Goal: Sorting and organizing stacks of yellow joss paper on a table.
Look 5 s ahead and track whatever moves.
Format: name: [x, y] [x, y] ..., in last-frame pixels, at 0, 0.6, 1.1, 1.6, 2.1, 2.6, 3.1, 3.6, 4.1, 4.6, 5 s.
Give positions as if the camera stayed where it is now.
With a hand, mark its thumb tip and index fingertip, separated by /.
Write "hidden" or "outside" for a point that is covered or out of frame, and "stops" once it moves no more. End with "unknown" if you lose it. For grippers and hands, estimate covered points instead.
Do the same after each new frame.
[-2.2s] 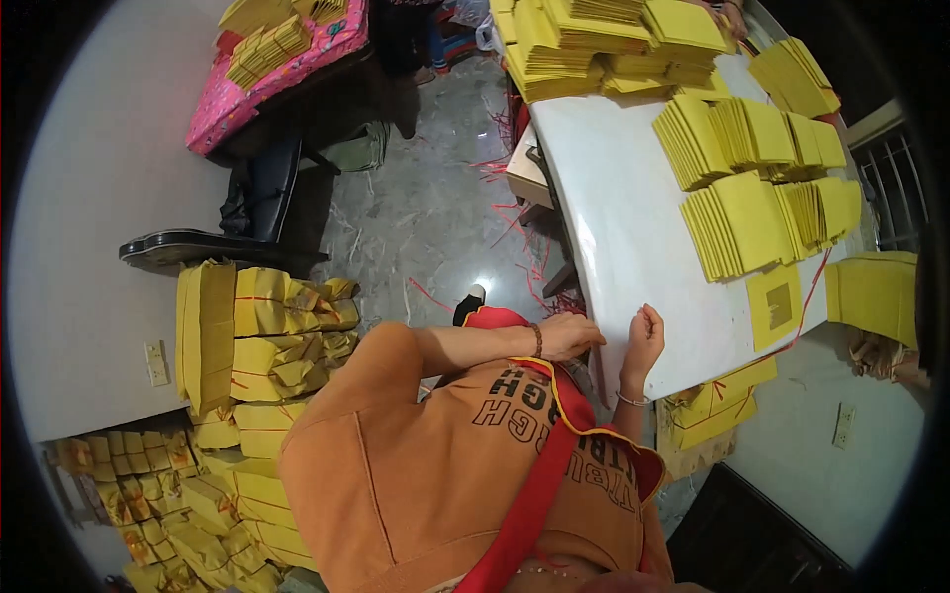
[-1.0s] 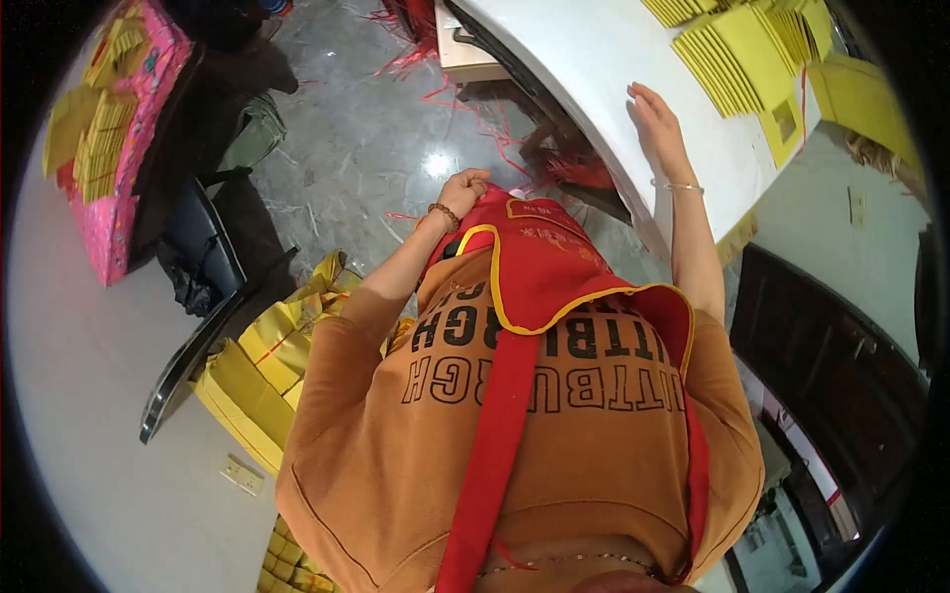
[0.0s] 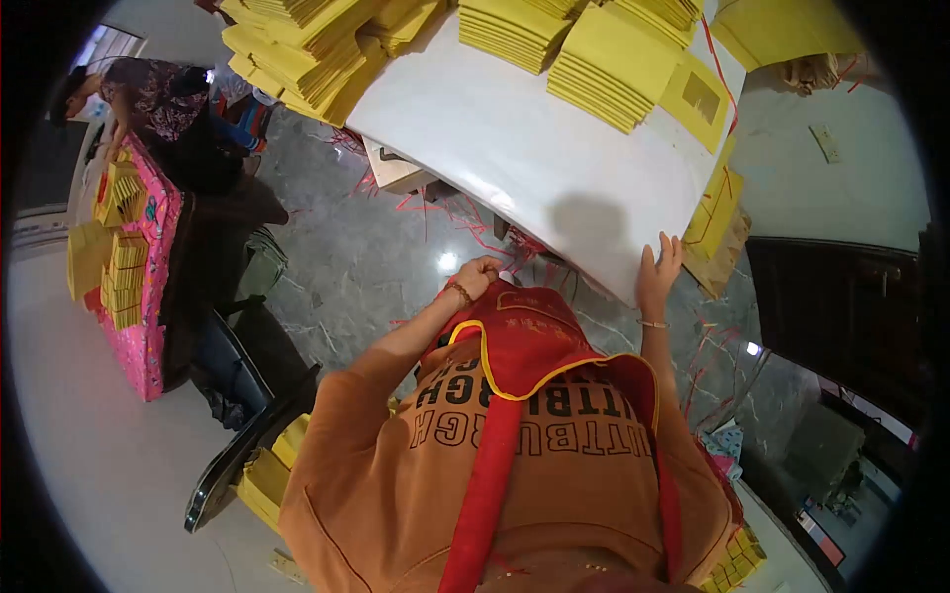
stack of folded yellow joss paper: [612, 67] [612, 67] [612, 84] [598, 110] [622, 137] [593, 156] [594, 149] stops
left hand: [493, 276]/[498, 267] [493, 229]/[503, 221] [579, 68]/[563, 80] [581, 101]/[578, 111] [586, 150]/[568, 83] [544, 187]/[550, 104] [536, 172]/[569, 149] [534, 175]/[548, 161] [535, 159]/[535, 139] [532, 179]/[538, 171] [551, 192]/[566, 174]
right hand: [646, 248]/[662, 235] [633, 145]/[651, 141] [636, 93]/[637, 99] [630, 133]/[629, 134] [642, 182]/[649, 150] [589, 202]/[622, 166] stops

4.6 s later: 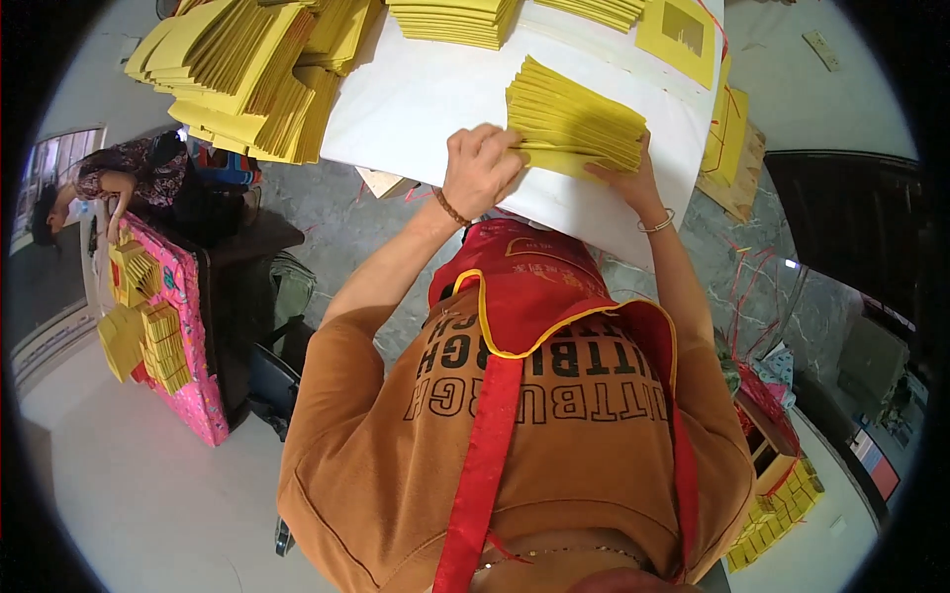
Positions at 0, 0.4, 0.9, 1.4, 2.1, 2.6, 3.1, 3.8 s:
stack of folded yellow joss paper: [574, 120] [574, 118] [574, 125] [569, 126] [555, 135] stops
left hand: [519, 167]/[522, 158] [542, 176]/[553, 154] [544, 191]/[550, 178] [522, 149]/[510, 140] [511, 119]/[501, 98] [502, 158]/[505, 149] [515, 128]/[495, 89] [519, 182]/[511, 105]
right hand: [586, 165]/[618, 129] [587, 165]/[619, 126] [586, 168]/[619, 124] [583, 163]/[613, 126] [574, 168]/[589, 130] [571, 173]/[595, 133] [572, 175]/[597, 136] [576, 172]/[605, 123]

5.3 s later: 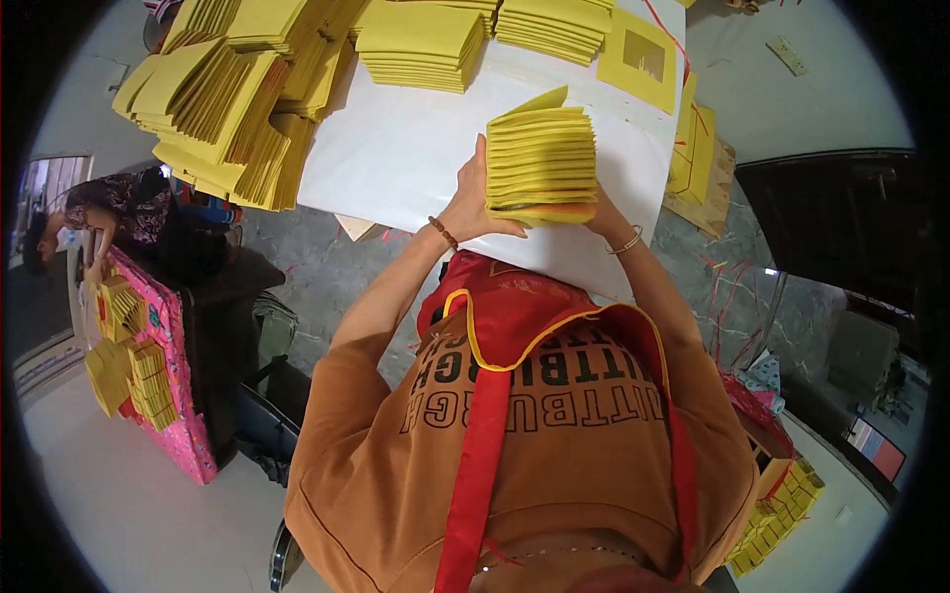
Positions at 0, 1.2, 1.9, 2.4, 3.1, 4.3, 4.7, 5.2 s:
stack of folded yellow joss paper: [542, 162] [531, 153] [537, 164] [532, 157] [517, 165] [532, 163] stops
left hand: [521, 238]/[480, 135] [511, 215]/[486, 136] [526, 216]/[474, 117] [525, 194]/[554, 99] [498, 195]/[460, 117] [504, 191]/[483, 127] [495, 190]/[461, 123] [486, 173]/[465, 145]
right hand: [545, 210]/[554, 152] [529, 193]/[561, 119] [536, 189]/[564, 120] [521, 191]/[541, 119] [562, 189]/[555, 125] [556, 194]/[570, 147] [555, 195]/[568, 146] [563, 174]/[557, 158]

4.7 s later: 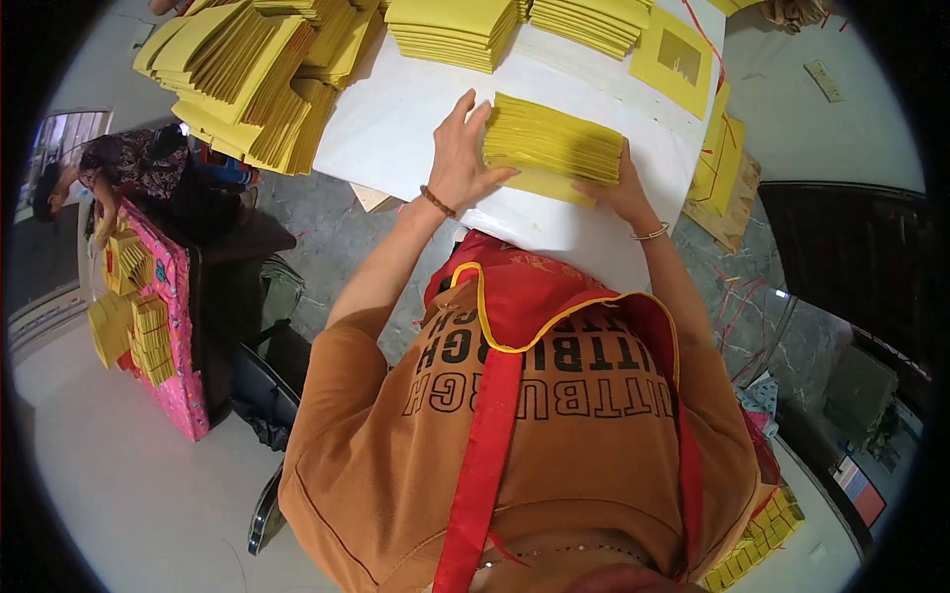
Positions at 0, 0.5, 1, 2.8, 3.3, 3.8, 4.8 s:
left hand: [515, 174]/[487, 103] [507, 155]/[489, 126] [529, 176]/[542, 151] [527, 163]/[553, 144] [531, 176]/[558, 158] [511, 179]/[516, 164] [519, 134]/[507, 107]
right hand: [575, 186]/[593, 139] [585, 165]/[581, 149] [601, 142]/[582, 150] [647, 123]/[652, 107] [666, 115]/[682, 100] [584, 197]/[579, 177] [628, 154]/[619, 140]

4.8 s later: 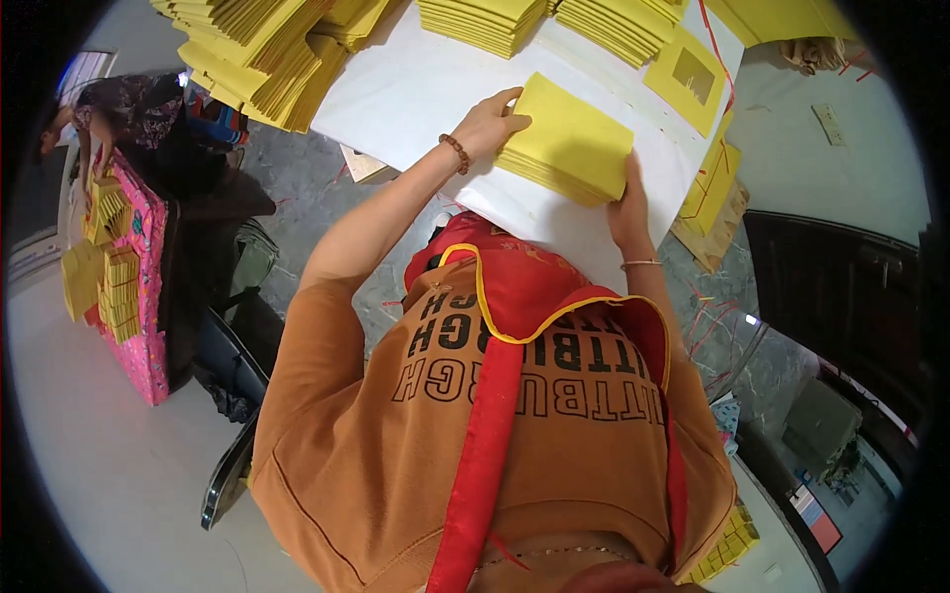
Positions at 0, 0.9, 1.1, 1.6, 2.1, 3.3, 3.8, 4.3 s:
stack of folded yellow joss paper: [567, 139] [556, 168] [553, 179] [564, 174] [558, 167] [561, 160] [560, 154] [569, 141]
left hand: [527, 121]/[518, 94] [521, 180]/[504, 110] [512, 198]/[505, 118] [516, 203]/[516, 115] [509, 195]/[526, 113] [522, 181]/[509, 77] [513, 176]/[512, 99] [507, 139]/[495, 83]
right hand: [632, 158]/[623, 143] [566, 213]/[611, 169] [558, 227]/[627, 171] [573, 223]/[645, 167] [567, 213]/[626, 152] [573, 200]/[624, 146] [571, 194]/[627, 132] [590, 177]/[611, 144]

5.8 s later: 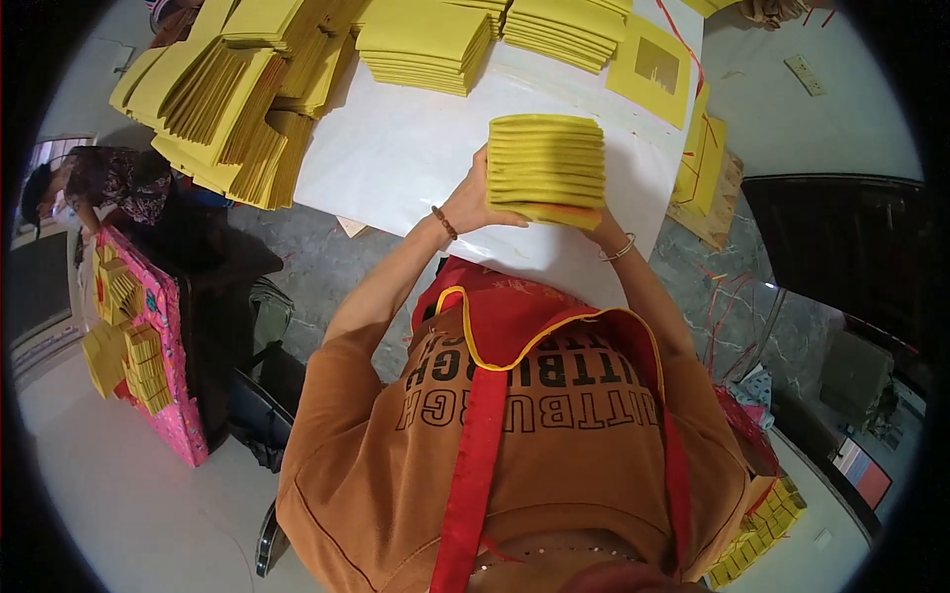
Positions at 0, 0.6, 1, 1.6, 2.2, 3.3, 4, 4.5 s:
stack of folded yellow joss paper: [546, 169] [537, 164] [537, 178] [540, 185] [541, 187] stops
stack of folded yellow joss paper: [187, 89] [187, 89] [187, 89] [187, 89] [207, 72] [224, 61] [392, 134] [384, 136]
left hand: [519, 231]/[501, 153] [536, 188]/[520, 166] [515, 178]/[508, 171] [524, 209]/[501, 195] [173, 91]/[180, 125] [218, 122]/[185, 115] [411, 196]/[332, 145] [408, 188]/[332, 141]
right hand: [547, 205]/[549, 172] [554, 165]/[552, 143] [552, 166]/[540, 175] [552, 171]/[541, 159] [553, 167]/[550, 160] [457, 74]/[448, 28] [428, 175]/[396, 95] [400, 184]/[385, 75]

